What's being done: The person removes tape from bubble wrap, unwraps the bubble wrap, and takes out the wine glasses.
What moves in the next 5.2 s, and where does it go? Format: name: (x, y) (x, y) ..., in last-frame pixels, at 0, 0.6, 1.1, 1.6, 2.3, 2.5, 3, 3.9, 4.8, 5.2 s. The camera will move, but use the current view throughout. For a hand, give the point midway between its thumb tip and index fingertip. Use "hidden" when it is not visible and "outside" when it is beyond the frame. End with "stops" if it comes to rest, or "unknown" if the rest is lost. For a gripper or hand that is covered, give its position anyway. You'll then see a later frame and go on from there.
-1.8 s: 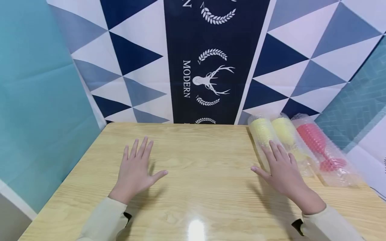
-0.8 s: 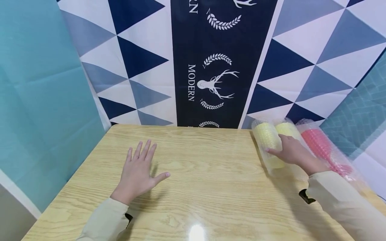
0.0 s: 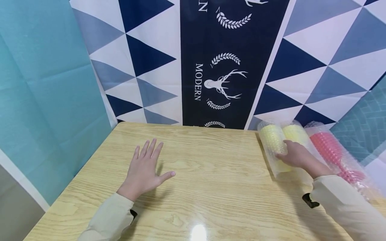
yellow plastic wine glass: (276, 143) (268, 147) (261, 150) (258, 151) (248, 153) (245, 153) (239, 155) (230, 158) (228, 159) (227, 161)
clear bubble wrap sheet: (278, 151) (269, 155) (263, 159) (261, 161) (251, 163) (248, 164) (241, 166) (233, 169) (230, 171) (229, 173)
left hand: (174, 157) (177, 156) (179, 150) (185, 145) (204, 148) (212, 152) (225, 157) (231, 159) (232, 169) (228, 170)
right hand: (288, 149) (281, 153) (274, 157) (270, 159) (260, 161) (260, 163) (252, 165) (243, 168) stops

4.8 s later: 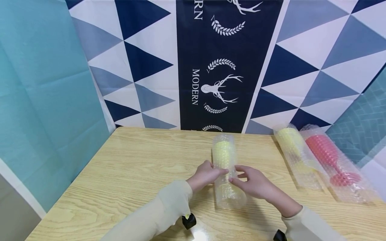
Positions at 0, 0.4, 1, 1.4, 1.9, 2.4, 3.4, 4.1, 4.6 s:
yellow plastic wine glass: (225, 162) (224, 163) (219, 166) (215, 168) (211, 166) (208, 165) (208, 163) stops
clear bubble wrap sheet: (227, 173) (226, 175) (219, 179) (214, 181) (211, 180) (209, 178) (208, 176) stops
left hand: (229, 171) (226, 173) (219, 176) (213, 178) (212, 178) (211, 175) (213, 171) stops
right hand: (238, 173) (240, 173) (241, 177) (232, 181) (223, 179) (222, 175) (218, 176) (216, 173) (223, 169)

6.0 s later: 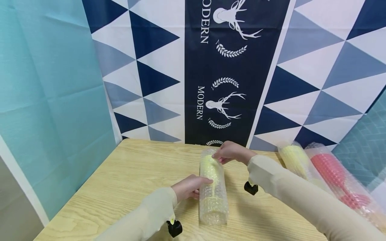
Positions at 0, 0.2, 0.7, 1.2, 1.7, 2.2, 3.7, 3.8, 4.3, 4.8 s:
clear bubble wrap sheet: (213, 187) (214, 187) (215, 188) (216, 188) (217, 189) (217, 188) (217, 188) (218, 188) (224, 187) (227, 188)
right hand: (221, 159) (220, 159) (219, 159) (217, 160) (220, 159) (223, 158) (234, 155) (236, 155) (251, 160) (250, 167)

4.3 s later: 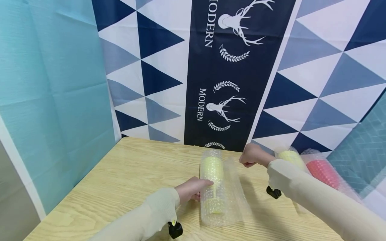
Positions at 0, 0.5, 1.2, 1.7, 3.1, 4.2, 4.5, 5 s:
clear bubble wrap sheet: (223, 188) (226, 189) (223, 187) (222, 187) (224, 189) (215, 190) stops
left hand: (215, 184) (217, 183) (219, 183) (219, 184) (221, 175) (212, 201) (209, 202) (202, 202)
right hand: (250, 162) (248, 170) (234, 194) (233, 201) (241, 206) stops

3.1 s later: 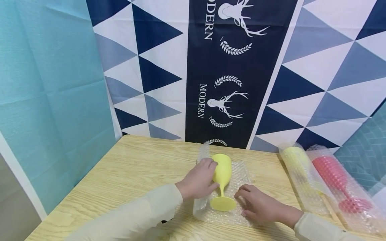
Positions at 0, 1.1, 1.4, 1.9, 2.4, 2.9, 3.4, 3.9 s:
clear bubble wrap sheet: (226, 188) (216, 189) (216, 189) (215, 189) stops
left hand: (223, 174) (213, 201) (211, 201) (204, 201) (193, 202) (193, 203) (195, 200) (196, 200)

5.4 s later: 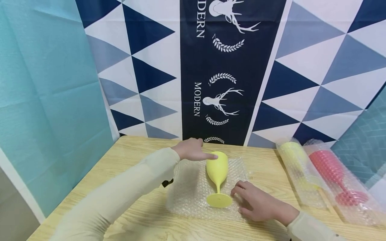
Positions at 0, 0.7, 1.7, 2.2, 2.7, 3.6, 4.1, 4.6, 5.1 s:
left hand: (215, 151) (217, 144) (223, 153) (226, 155) (228, 156) (229, 157) (229, 157) (231, 156) (226, 154)

